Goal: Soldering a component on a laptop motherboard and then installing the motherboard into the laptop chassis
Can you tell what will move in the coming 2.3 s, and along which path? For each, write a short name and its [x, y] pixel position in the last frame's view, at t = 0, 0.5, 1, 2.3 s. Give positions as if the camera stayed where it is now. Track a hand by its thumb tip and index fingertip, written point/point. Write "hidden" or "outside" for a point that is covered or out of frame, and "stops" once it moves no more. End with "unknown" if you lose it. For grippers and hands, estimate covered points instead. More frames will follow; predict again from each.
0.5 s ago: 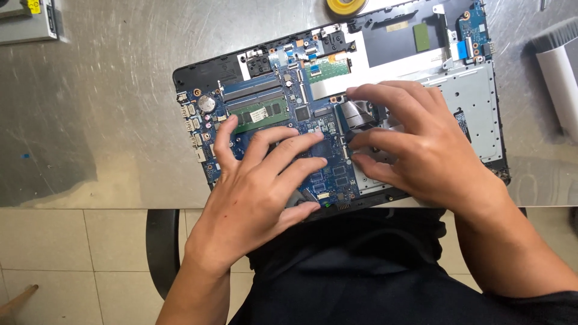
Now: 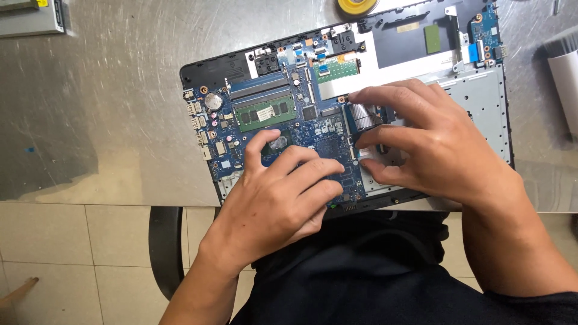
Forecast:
left hand: [323, 200]/[333, 190] [357, 193]/[353, 197] [370, 201]/[360, 204] [350, 170]/[352, 166]
right hand: [361, 148]/[364, 145] [363, 147]/[365, 148] [363, 147]/[372, 151] [370, 151]/[378, 147]

